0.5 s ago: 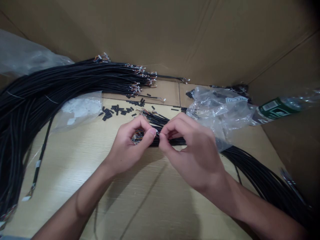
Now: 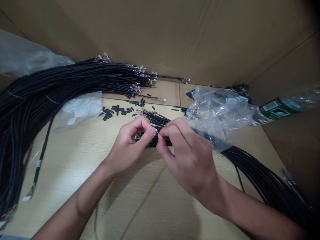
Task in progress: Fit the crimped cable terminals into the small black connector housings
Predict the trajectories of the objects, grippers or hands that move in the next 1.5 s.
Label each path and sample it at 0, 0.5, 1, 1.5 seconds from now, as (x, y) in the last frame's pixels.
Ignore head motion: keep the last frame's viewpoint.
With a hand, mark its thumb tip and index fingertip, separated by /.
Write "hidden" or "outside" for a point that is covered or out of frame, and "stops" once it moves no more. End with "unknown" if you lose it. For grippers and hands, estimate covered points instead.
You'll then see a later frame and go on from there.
left hand: (157, 129)/(151, 137) (156, 129)/(151, 137) (154, 123)/(149, 133) (154, 124)/(150, 134)
right hand: (163, 134)/(162, 141) (161, 134)/(158, 139) (161, 131)/(159, 133) (161, 131)/(161, 134)

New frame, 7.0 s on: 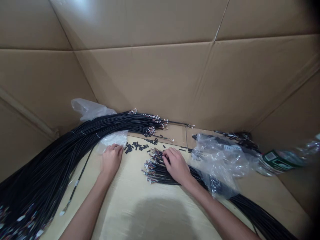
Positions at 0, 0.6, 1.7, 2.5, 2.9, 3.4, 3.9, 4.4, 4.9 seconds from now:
left hand: (123, 148)/(123, 149) (120, 150)/(121, 150) (157, 163)/(155, 158) (155, 161)/(153, 160) (156, 159)/(152, 156) (156, 160)/(154, 160) (155, 160)/(154, 161) (156, 161)/(154, 160) (157, 167)/(160, 166)
right hand: (165, 156)/(164, 158) (160, 157)/(160, 154) (157, 159)/(157, 162) (157, 160)/(157, 161) (157, 160)/(157, 160) (156, 160)/(157, 161) (157, 159)/(157, 160) (158, 158)/(159, 159) (159, 155)/(160, 154)

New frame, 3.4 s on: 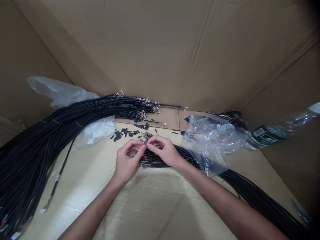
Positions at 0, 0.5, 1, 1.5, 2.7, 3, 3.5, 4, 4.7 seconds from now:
left hand: (146, 146)/(144, 146) (146, 146)/(144, 146) (146, 146)/(145, 146) (148, 152)/(151, 152) (145, 146)/(144, 140) (146, 146)/(144, 141) (146, 146)/(144, 141) (146, 146)/(145, 142) (145, 146)/(146, 144)
right hand: (147, 146)/(147, 146) (147, 145)/(148, 146) (148, 144)/(149, 145) (150, 140)/(151, 139) (148, 143)/(148, 147) (148, 144)/(148, 147) stops

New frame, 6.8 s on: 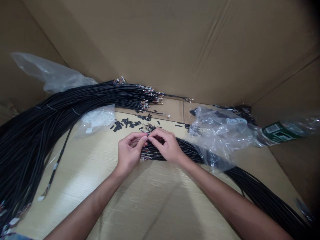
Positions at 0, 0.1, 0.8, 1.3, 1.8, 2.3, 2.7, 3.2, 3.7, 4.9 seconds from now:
right hand: (150, 138)/(149, 141) (149, 137)/(149, 141) (150, 136)/(150, 138) (152, 134)/(153, 131) (151, 137)/(152, 137) (153, 134)/(155, 133) (153, 134)/(151, 137) (151, 135)/(153, 136) (152, 136)/(153, 137) (151, 138)/(152, 139)

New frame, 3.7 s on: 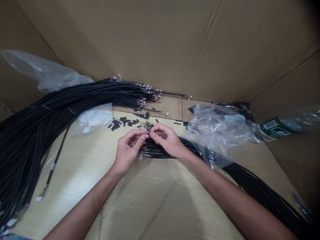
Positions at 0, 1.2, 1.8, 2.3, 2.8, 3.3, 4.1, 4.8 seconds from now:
left hand: (147, 136)/(148, 133) (146, 136)/(147, 134) (145, 136)/(146, 134) (146, 137)/(146, 134) (146, 137)/(144, 135) (147, 136)/(144, 136) (145, 137)/(147, 140) (145, 138)/(146, 142)

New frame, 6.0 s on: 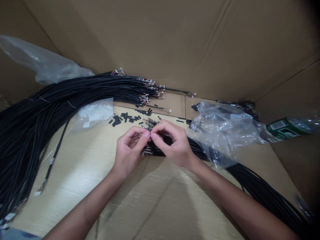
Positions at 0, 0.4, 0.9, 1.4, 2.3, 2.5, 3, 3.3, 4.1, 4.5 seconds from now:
left hand: (151, 133)/(149, 135) (152, 134)/(150, 135) (153, 134)/(148, 134) (153, 133)/(151, 133) (153, 132)/(151, 130) (153, 132)/(151, 130) (146, 127)/(151, 130) (153, 131)/(151, 130) (155, 133)/(151, 126) (153, 132)/(152, 131)
right hand: (153, 135)/(153, 137) (155, 128)/(158, 125) (150, 134)/(154, 131) (155, 131)/(155, 129) (156, 130)/(156, 130) (155, 131)/(156, 130) (155, 131)/(156, 131) (155, 132)/(156, 131) (154, 133)/(155, 133) (153, 135)/(155, 134)

